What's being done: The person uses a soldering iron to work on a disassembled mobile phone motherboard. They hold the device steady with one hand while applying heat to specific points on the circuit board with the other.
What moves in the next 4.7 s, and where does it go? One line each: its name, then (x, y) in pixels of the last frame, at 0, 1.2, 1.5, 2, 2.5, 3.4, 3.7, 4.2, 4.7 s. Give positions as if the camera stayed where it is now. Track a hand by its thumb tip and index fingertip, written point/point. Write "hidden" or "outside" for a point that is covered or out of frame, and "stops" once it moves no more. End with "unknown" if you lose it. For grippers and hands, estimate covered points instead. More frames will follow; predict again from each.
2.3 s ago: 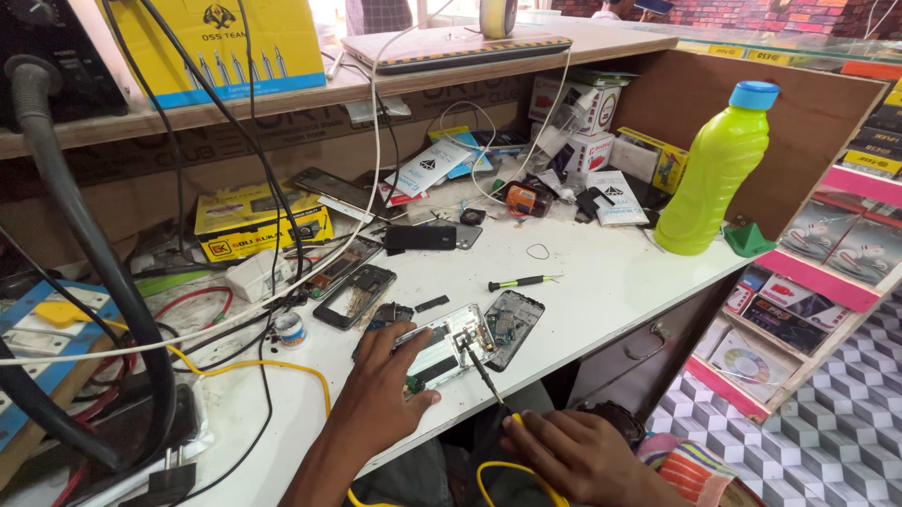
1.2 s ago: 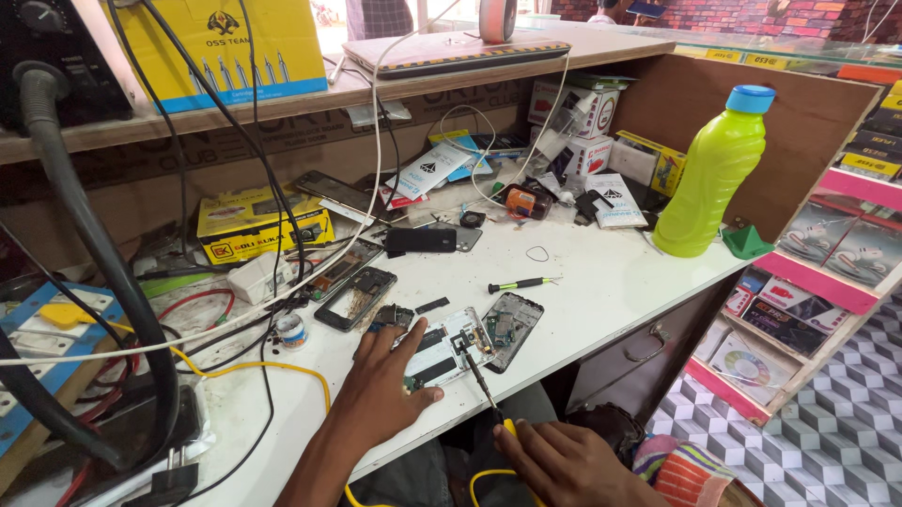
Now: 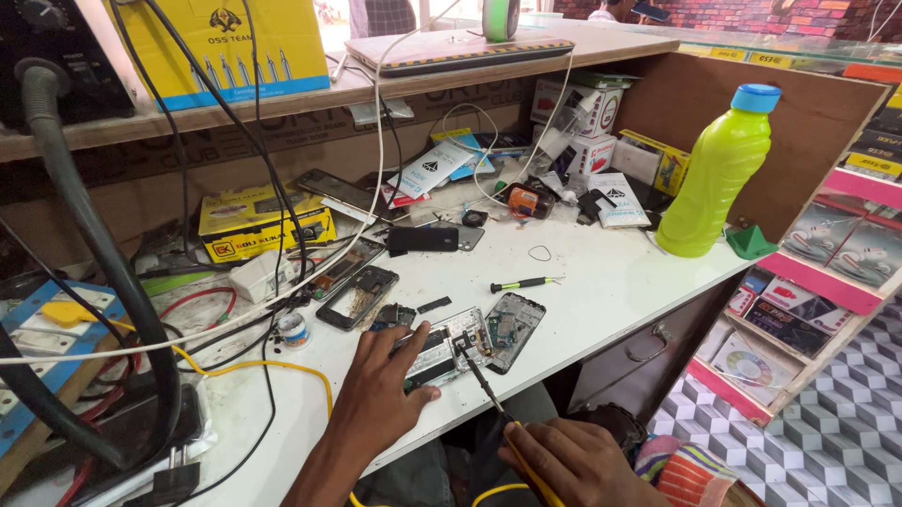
yellow soldering iron: (510, 427) (513, 431) (512, 431) (516, 428) (534, 429) (530, 442) (570, 399) (548, 410) (536, 410)
white Nokia phone back housing: (440, 351) (421, 359) (423, 360) (422, 358) (404, 350) (404, 351) (410, 342) (421, 346) (423, 358)
left hand: (434, 397)/(424, 322) (393, 374)/(383, 385) (391, 375)/(382, 386) (393, 374)/(382, 388) (379, 371)/(377, 379) (377, 372)/(375, 378) (365, 359)/(368, 347) (406, 360)/(397, 332) (405, 357)/(400, 340)
right hand: (507, 456)/(510, 425) (506, 463)/(507, 433) (507, 462)/(507, 434) (511, 455)/(509, 429) (520, 445)/(538, 419) (524, 460)/(540, 427) (572, 419)/(584, 388) (538, 430)/(560, 391) (527, 432)/(545, 391)

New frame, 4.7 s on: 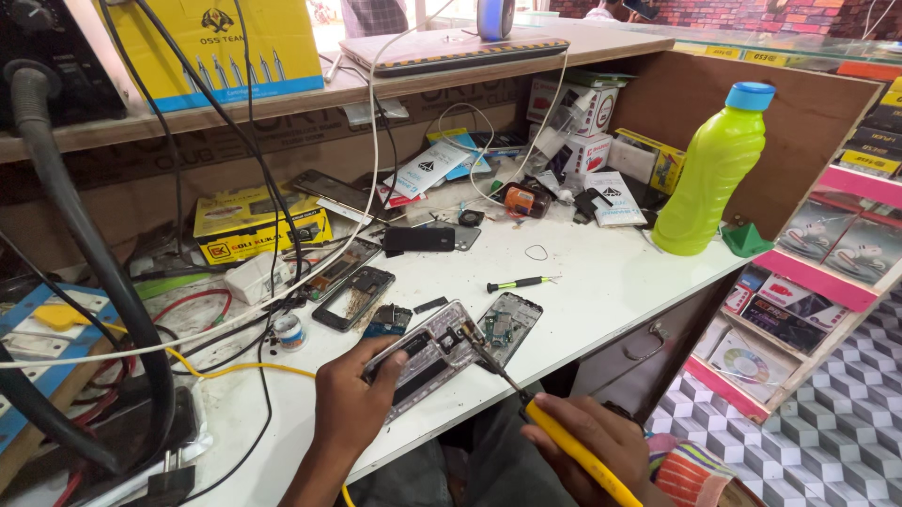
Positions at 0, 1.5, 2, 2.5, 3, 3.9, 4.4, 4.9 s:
yellow soldering iron: (533, 408) (519, 421) (517, 422) (516, 424) (511, 429) (511, 429) (501, 442) (491, 447)
left hand: (402, 356)/(397, 339) (398, 352)/(389, 358) stops
right hand: (524, 431)/(542, 389) (509, 441)/(526, 405) (509, 443)/(523, 404) (509, 444)/(525, 408) (506, 448)/(516, 413) (507, 451)/(519, 413) (496, 461)/(505, 424) (503, 479)/(485, 451)

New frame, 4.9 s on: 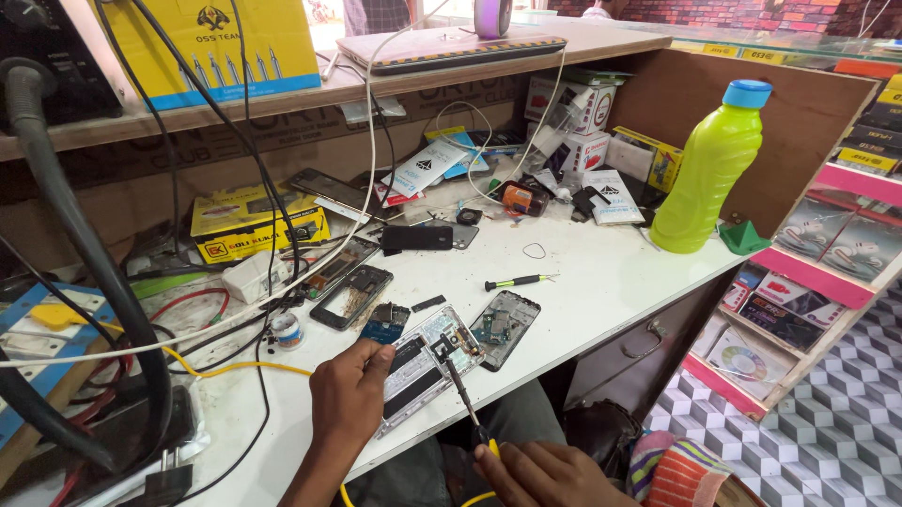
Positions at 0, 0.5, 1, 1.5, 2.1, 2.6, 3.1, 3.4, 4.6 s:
yellow soldering iron: (490, 445) (485, 446) (483, 448) (502, 440) (509, 445) (510, 442) (514, 427) (516, 423) (557, 386)
white Nokia phone back housing: (419, 366) (417, 367) (417, 369) (424, 351) (392, 343) (393, 348) (404, 323) (405, 354) (419, 248)
left hand: (391, 347)/(385, 360) (391, 345)/(382, 368) (389, 344)/(378, 377) (413, 360)/(395, 348) (359, 365)/(364, 365) (363, 365)/(366, 367) (390, 339)/(372, 334) (391, 343)/(375, 322) (502, 369)/(468, 307)
right hand: (502, 477)/(484, 449) (494, 470)/(476, 451) (491, 470)/(474, 452) (489, 467)/(493, 442) (503, 462)/(513, 438) (499, 460)/(510, 437) (504, 443)/(513, 418) (507, 441)/(512, 414) (550, 395)/(556, 375)

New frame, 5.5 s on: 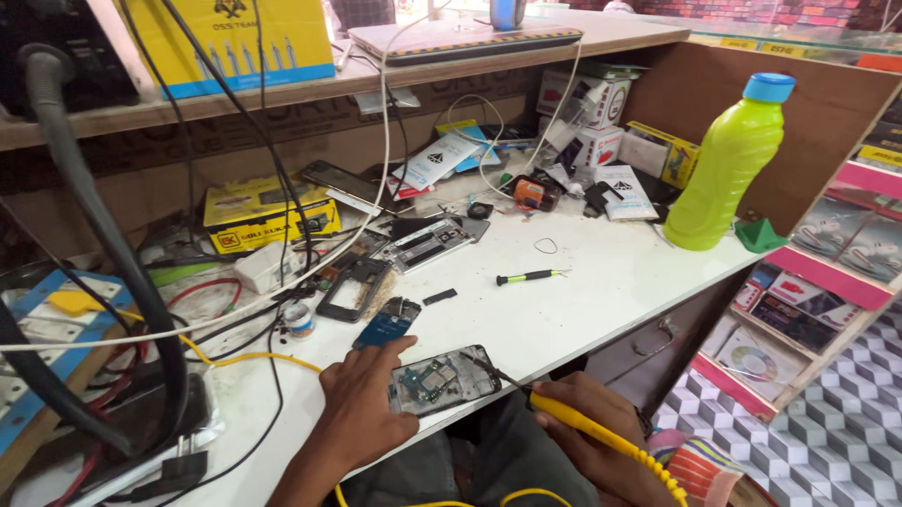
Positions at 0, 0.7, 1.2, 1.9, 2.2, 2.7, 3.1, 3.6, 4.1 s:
yellow soldering iron: (540, 401) (528, 421) (531, 413) (515, 427) stops
blue circuit board with small screen: (386, 325) (386, 325) (386, 325) (386, 325) (362, 337) (359, 343) (374, 352) (374, 375) (372, 361)
left hand: (407, 421)/(413, 334) (400, 427)/(422, 381) (414, 411)/(407, 350) (390, 360)/(349, 342) (379, 360)/(342, 337) (344, 356)/(353, 343) (363, 358)/(362, 324) (369, 357)/(352, 303) (368, 362)/(372, 349)
right hand: (539, 418)/(540, 386) (528, 443)/(533, 404) (530, 432)/(537, 399) (518, 453)/(512, 414) (522, 454)/(519, 418) stops

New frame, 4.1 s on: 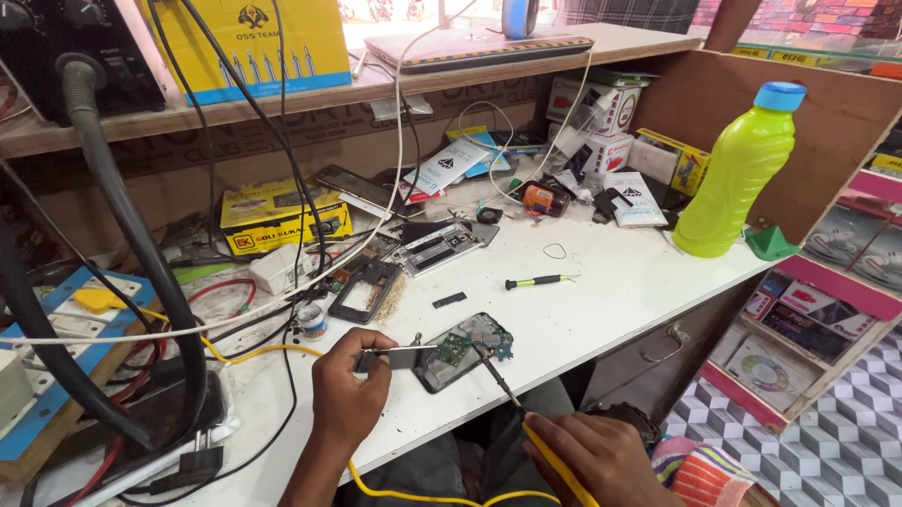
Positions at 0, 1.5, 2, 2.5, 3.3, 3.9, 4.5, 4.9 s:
yellow soldering iron: (528, 425) (538, 420) (536, 412) (537, 410) (534, 410) (549, 399) (539, 416) (537, 416)
blue circuit board with small screen: (395, 353) (386, 349) (382, 326) (367, 340) stops
left hand: (385, 358)/(389, 346) (363, 350)/(366, 336) (421, 368)/(402, 333) (452, 394)/(437, 346) (454, 395)/(445, 354) stops
right hand: (530, 451)/(531, 418) (542, 440)/(542, 411) (535, 433)/(537, 398) (536, 428)/(538, 398) (536, 429)/(536, 398) (549, 415)/(555, 388) (543, 435)/(540, 405) (539, 433)/(540, 405)

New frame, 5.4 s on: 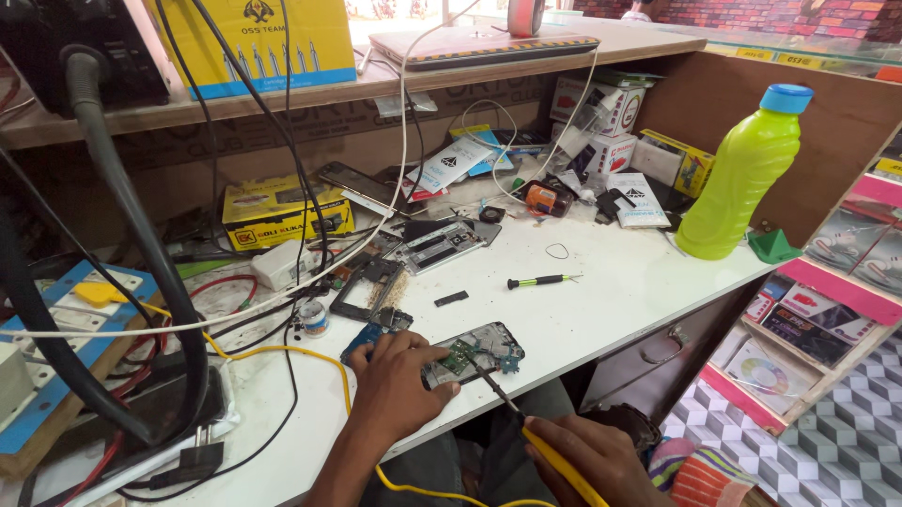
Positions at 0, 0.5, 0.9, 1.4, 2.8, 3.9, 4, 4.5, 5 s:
yellow soldering iron: (528, 430) (529, 427) (532, 431) (522, 431) (532, 433) (570, 402) (570, 403) (554, 405) (552, 406)
right hand: (533, 451)/(530, 419) (533, 449)/(529, 413) (537, 450)/(534, 418) (526, 453)/(522, 417) (541, 461)/(527, 428) (576, 400)/(577, 411) (577, 406)/(576, 404) (554, 418)/(555, 400) (555, 421)/(555, 403)

